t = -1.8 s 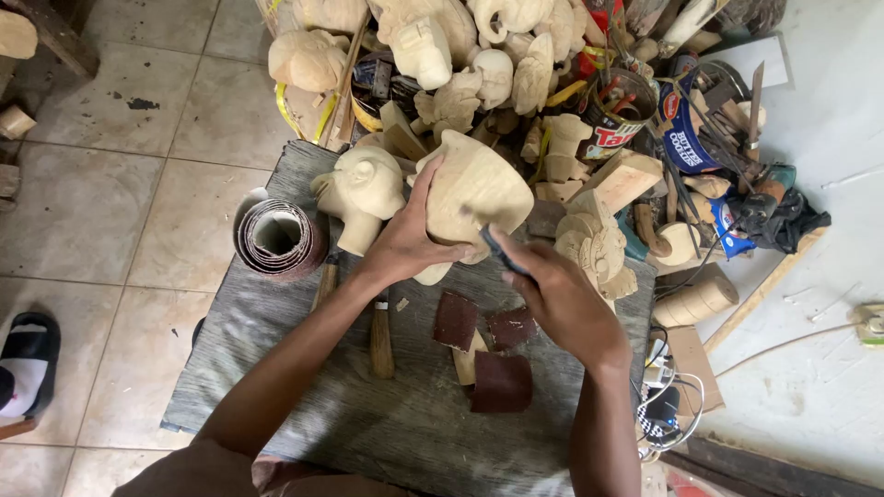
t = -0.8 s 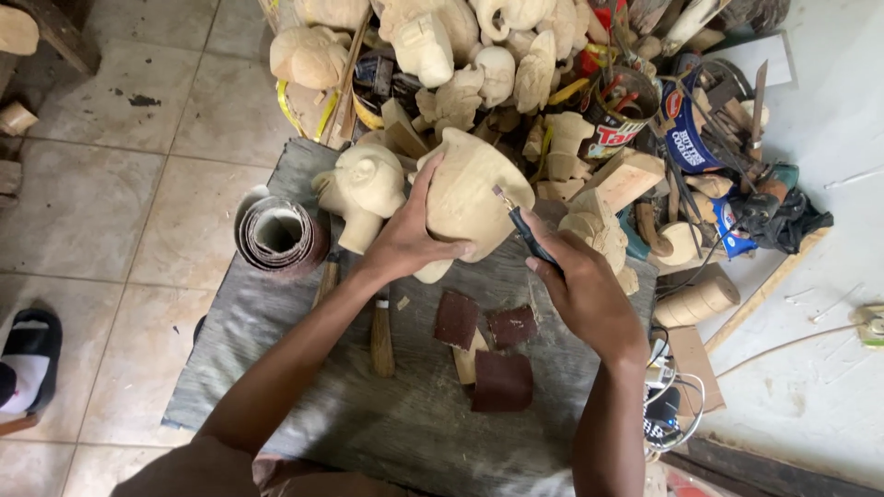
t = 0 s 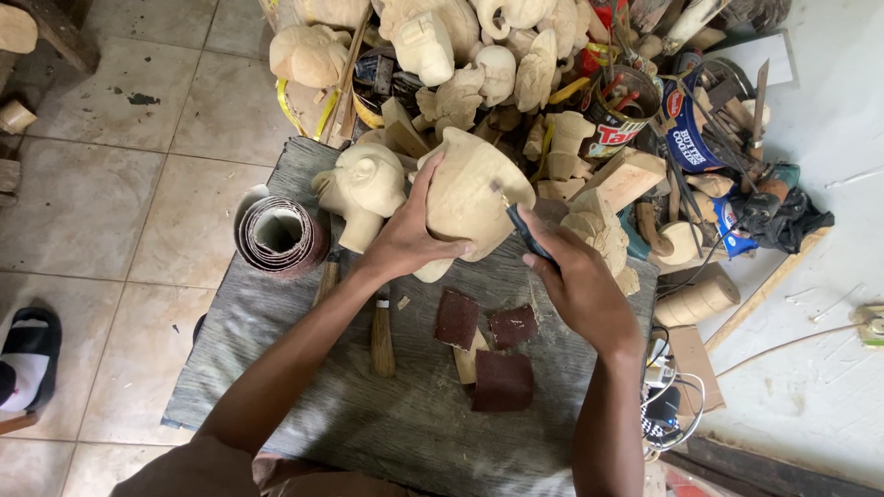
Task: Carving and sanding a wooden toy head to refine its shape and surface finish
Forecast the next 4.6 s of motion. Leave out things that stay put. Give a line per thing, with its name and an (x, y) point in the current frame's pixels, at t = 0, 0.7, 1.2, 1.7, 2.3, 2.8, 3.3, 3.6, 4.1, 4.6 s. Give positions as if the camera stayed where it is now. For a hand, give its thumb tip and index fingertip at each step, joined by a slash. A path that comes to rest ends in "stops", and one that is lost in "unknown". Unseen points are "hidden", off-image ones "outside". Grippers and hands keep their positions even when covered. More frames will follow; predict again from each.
pale wooden toy head with flared rim: (477, 191) (476, 188) (478, 191) (477, 191) (481, 196) (481, 199) (485, 200) (487, 206) stops
dark rotary sanding tool: (522, 228) (496, 249) (498, 245) (496, 241) (537, 215) (530, 220) (520, 231) (533, 224) (533, 229) (501, 256)
left hand: (481, 244)/(444, 141) (482, 241)/(443, 139) (485, 244)/(446, 143) (483, 246)/(445, 140) (492, 254)/(455, 146) (498, 257)/(458, 144) (495, 262)/(466, 152) (493, 272)/(470, 162) (499, 272)/(477, 161) (500, 270)/(476, 160)
right hand: (525, 256)/(517, 200) (508, 279)/(488, 229) (508, 276)/(491, 227) (507, 275)/(492, 222) (540, 246)/(536, 190) (539, 252)/(535, 195) (519, 263)/(509, 203) (537, 254)/(534, 193) (541, 267)/(533, 207) (512, 293)/(493, 234)

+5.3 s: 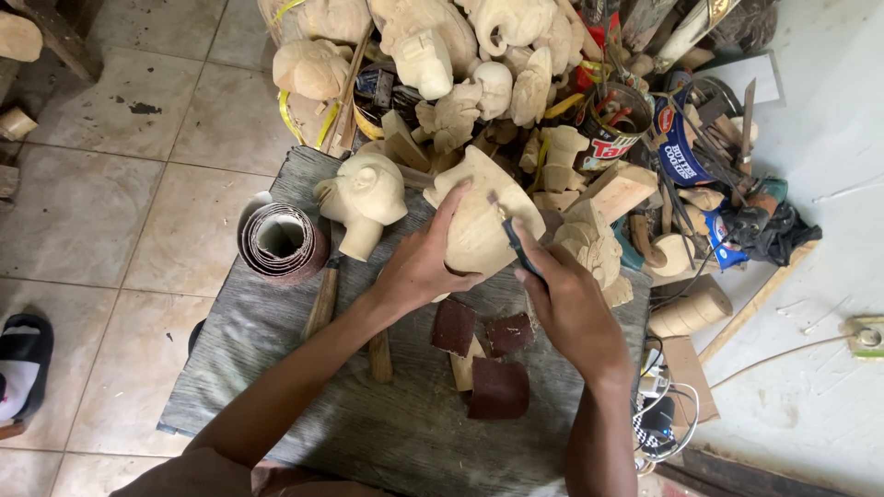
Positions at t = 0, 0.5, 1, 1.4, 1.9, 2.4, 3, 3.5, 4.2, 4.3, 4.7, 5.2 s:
pale wooden toy head with flared rim: (486, 214) (485, 214) (484, 214) (483, 213) (484, 211) (479, 204) stops
dark rotary sanding tool: (514, 240) (502, 246) (521, 237) (508, 245) (514, 238) (499, 248) (502, 255) (507, 252) (504, 258) (500, 259) (548, 236) (528, 238)
left hand: (488, 280)/(469, 175) (491, 279)/(472, 170) (484, 281)/(466, 177) (490, 278)/(469, 171) (489, 276)/(468, 170) (491, 263)/(457, 153) (479, 252)/(444, 153) stops
right hand: (521, 275)/(512, 214) (513, 281)/(504, 225) (528, 267)/(520, 213) (518, 282)/(507, 223) (524, 274)/(516, 218) (509, 283)/(494, 221) (509, 284)/(490, 242) (514, 282)/(497, 242) (514, 290)/(490, 247) (511, 288)/(490, 243) (549, 259)/(550, 221) (524, 267)/(525, 239)

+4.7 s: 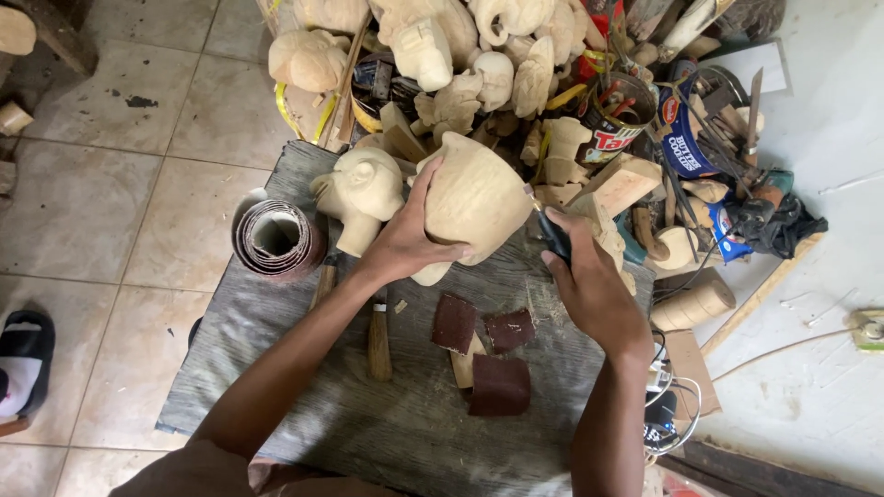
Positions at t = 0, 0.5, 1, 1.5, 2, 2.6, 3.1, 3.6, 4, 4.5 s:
dark rotary sanding tool: (550, 231) (529, 232) (527, 236) (518, 240) (530, 229) (523, 236) (516, 237) (521, 231) (535, 227) (537, 227)
right hand: (550, 254)/(552, 215) (525, 262)/(526, 233) (523, 264)/(523, 234) (521, 271)/(515, 238) (533, 254)/(534, 220) (520, 265)/(515, 229) (515, 266)/(510, 235) (522, 258)/(518, 226) (525, 258)/(527, 228) (528, 253)/(533, 222)

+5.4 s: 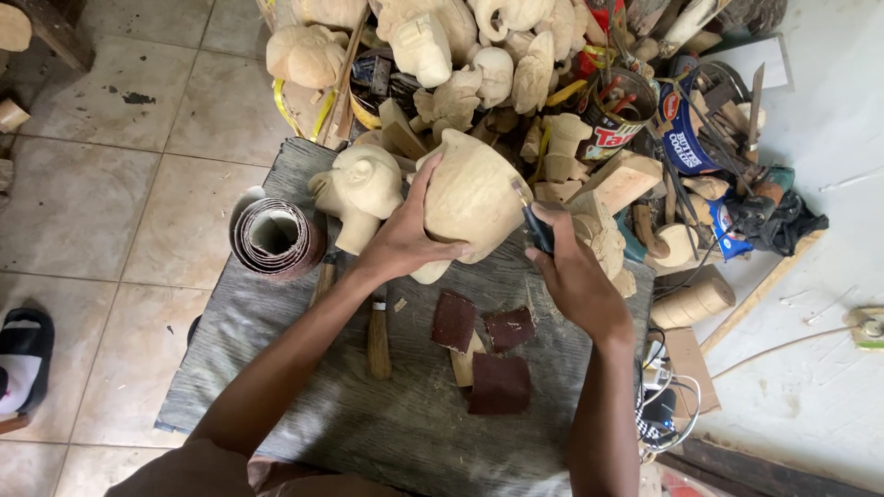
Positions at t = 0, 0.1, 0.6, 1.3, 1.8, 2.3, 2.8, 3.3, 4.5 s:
dark rotary sanding tool: (533, 225) (541, 226) (539, 224) (533, 229) (540, 222) (525, 231) (533, 232) (515, 238) (507, 241)
right hand: (526, 252)/(529, 219) (534, 251)/(535, 214) (536, 249)/(537, 216) (528, 254)/(531, 223) (537, 242)/(540, 211) (517, 254)/(520, 234) (524, 253)/(531, 229) (515, 266)/(518, 242) (509, 264)/(508, 250)

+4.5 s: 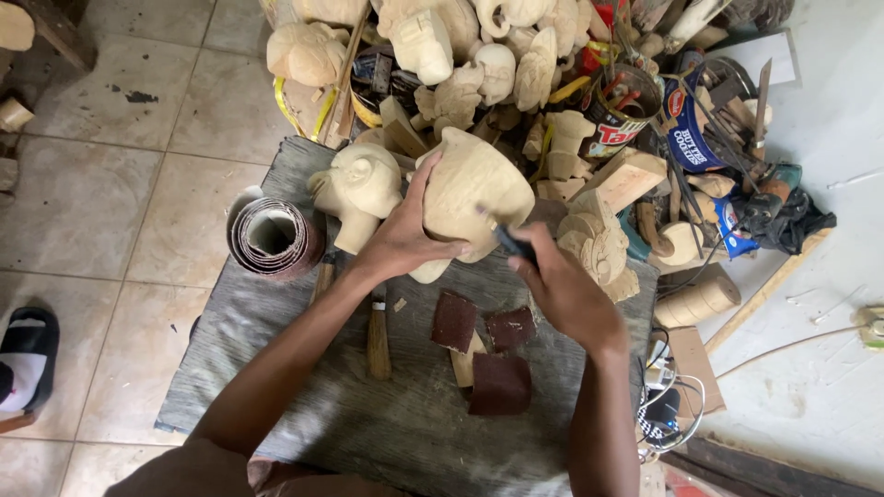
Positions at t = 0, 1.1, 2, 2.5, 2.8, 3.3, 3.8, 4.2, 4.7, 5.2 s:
dark rotary sanding tool: (507, 240) (496, 252) (516, 233) (505, 242) (509, 235) (485, 247) (480, 250) (488, 238) (484, 244) (508, 236)
right hand: (508, 264)/(508, 249) (499, 270)/(495, 260) (513, 257)/(513, 243) (506, 261)/(507, 247) (510, 261)/(508, 246) (487, 270)/(482, 249) (480, 270)/(474, 254) (487, 265)/(481, 245) (483, 267)/(479, 245) (509, 263)/(506, 247)

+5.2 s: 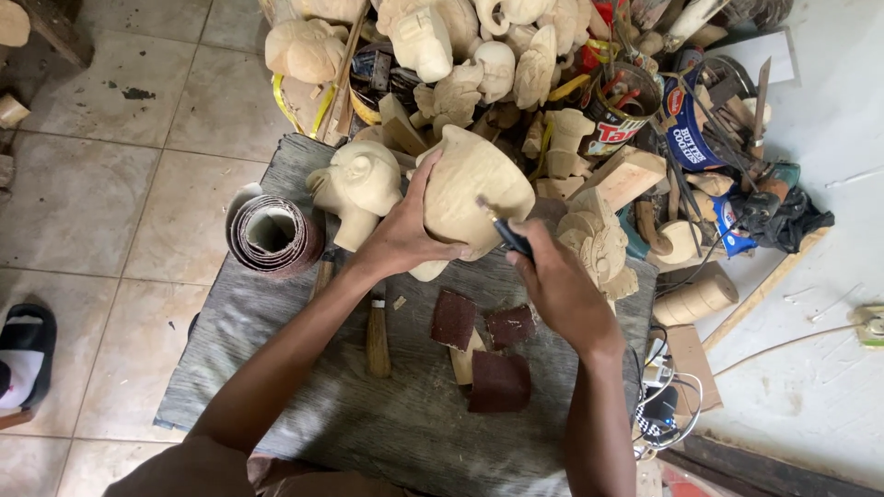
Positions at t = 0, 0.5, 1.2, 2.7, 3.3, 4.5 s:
dark rotary sanding tool: (508, 235) (492, 249) (496, 241) (507, 232) (496, 244) (508, 239)
right hand: (509, 261)/(506, 245) (495, 269)/(488, 257) (497, 266)/(493, 247) (505, 262)/(501, 228) (500, 267)/(491, 234) (506, 268)/(501, 239)

